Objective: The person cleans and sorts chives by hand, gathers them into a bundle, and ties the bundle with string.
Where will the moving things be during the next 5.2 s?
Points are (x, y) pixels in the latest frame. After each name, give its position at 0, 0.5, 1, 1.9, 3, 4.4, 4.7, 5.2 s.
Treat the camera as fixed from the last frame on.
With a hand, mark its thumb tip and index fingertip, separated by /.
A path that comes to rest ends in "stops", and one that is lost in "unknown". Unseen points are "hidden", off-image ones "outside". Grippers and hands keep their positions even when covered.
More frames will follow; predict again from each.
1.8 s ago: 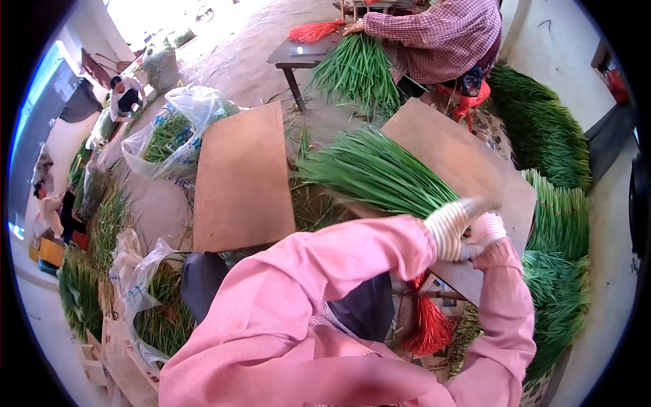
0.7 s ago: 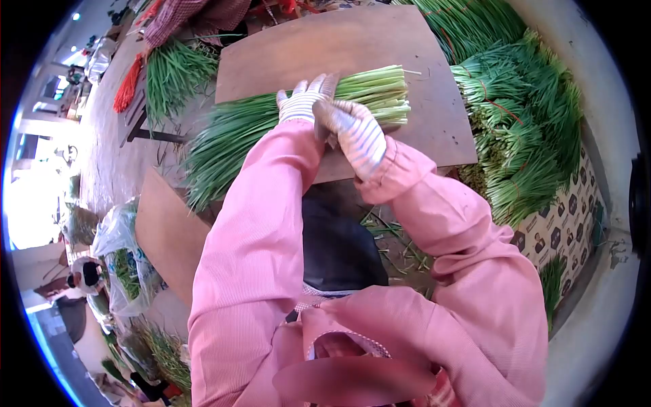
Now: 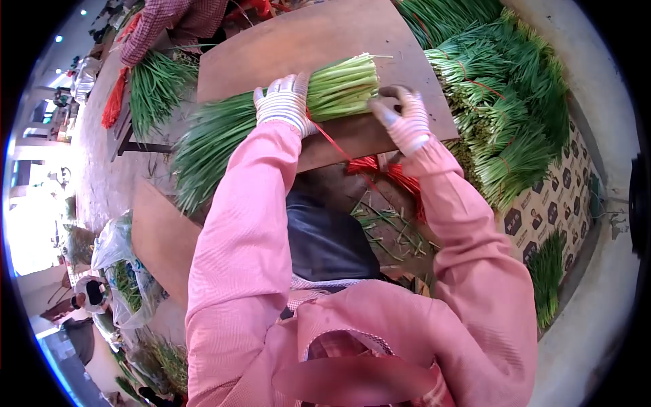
bundle of green chives: (270, 117) (274, 106) (274, 112) (260, 145) (225, 159) (238, 158) (235, 158) (240, 152)
red string: (323, 132) (328, 140) (331, 139) (306, 110) (327, 178) (328, 157) (327, 161) (326, 164)
left hand: (315, 126)/(306, 73) (317, 129)/(308, 71) (317, 124)/(307, 71) (335, 162)/(318, 105) (302, 163)/(281, 123) (215, 180)/(207, 176) (202, 180)/(193, 181) (208, 165)/(204, 157)
right hand: (373, 108)/(386, 93) (357, 97)/(367, 90) (372, 62)/(364, 48) (345, 81)/(341, 67) (309, 154)/(278, 112) (267, 127)/(279, 96) (265, 128)/(276, 97) (264, 132)/(275, 101)

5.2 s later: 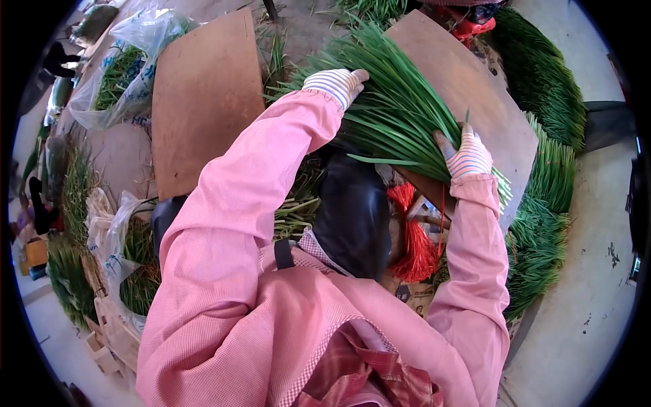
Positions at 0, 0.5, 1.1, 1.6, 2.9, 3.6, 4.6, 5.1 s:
bundle of green chives: (399, 117) (399, 114) (390, 105) (401, 101) (477, 240) (494, 300) (499, 307) (489, 295)
red string: (444, 203) (444, 207) (440, 208) hidden (462, 272) (458, 360) (500, 290) (494, 287)
left hand: (360, 87)/(360, 76) (348, 81)/(341, 80) (334, 65)/(331, 59) (345, 29)/(353, 15) (289, 201)/(296, 187) (421, 290)/(436, 249) (439, 231)/(468, 219) (444, 208)/(479, 207)
right hand: (438, 137)/(460, 129) (435, 144)/(461, 132) (435, 147)/(462, 128) (434, 151)/(461, 129) (445, 250)/(481, 219) (424, 333)/(454, 298) (475, 279)/(480, 287) (407, 292)/(407, 293)

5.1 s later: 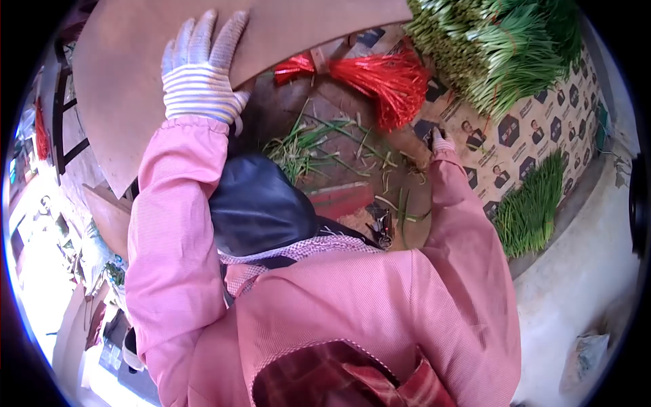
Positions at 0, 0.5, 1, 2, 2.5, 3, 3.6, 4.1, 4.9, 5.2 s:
red string: hidden hidden hidden (174, 14) hidden (96, 93) hidden hidden hidden hidden
withered chive leaves: hidden hidden hidden hidden hidden hidden (249, 323) (249, 323) (247, 323) (234, 323)
left hand: (239, 76)/(245, 11) (250, 67)/(254, 8) (239, 83)/(238, 12) (128, 195)/(114, 182) (186, 265)/(178, 260) (207, 324)/(196, 321) (239, 357)/(233, 359) (259, 329)/(254, 332) (256, 325)/(255, 331) (256, 324)/(255, 330)
right hand: (433, 124)/(435, 123) (399, 128)/(404, 123) (400, 121)/(396, 127) outside (127, 62)/(109, 32) (158, 154)/(131, 115) (194, 323)/(193, 320) (232, 300)/(227, 300) (241, 314)/(237, 313) (224, 313)/(221, 313)

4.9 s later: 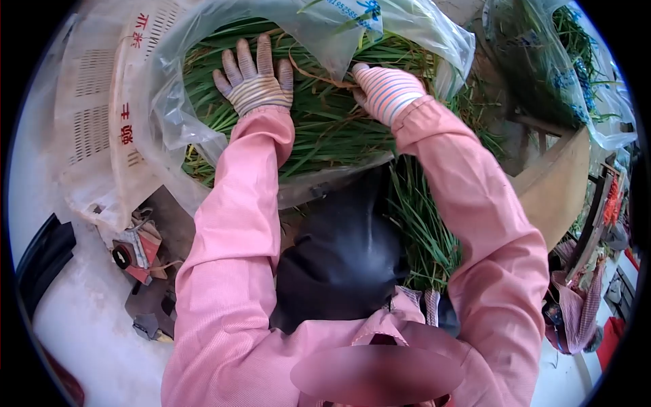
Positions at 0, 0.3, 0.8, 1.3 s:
withered chive leaves: (325, 77) (386, 91) (532, 96) hidden
clear plastic bag of chives: (310, 102) (310, 102) (310, 102) (335, 82)
left hand: (284, 61)/(266, 36) (284, 60)/(266, 36) (283, 61)/(265, 35) outside
right hand: (359, 90)/(366, 78) (424, 112)/(428, 96) (548, 129)/(556, 112) (452, 32)/(454, 14)

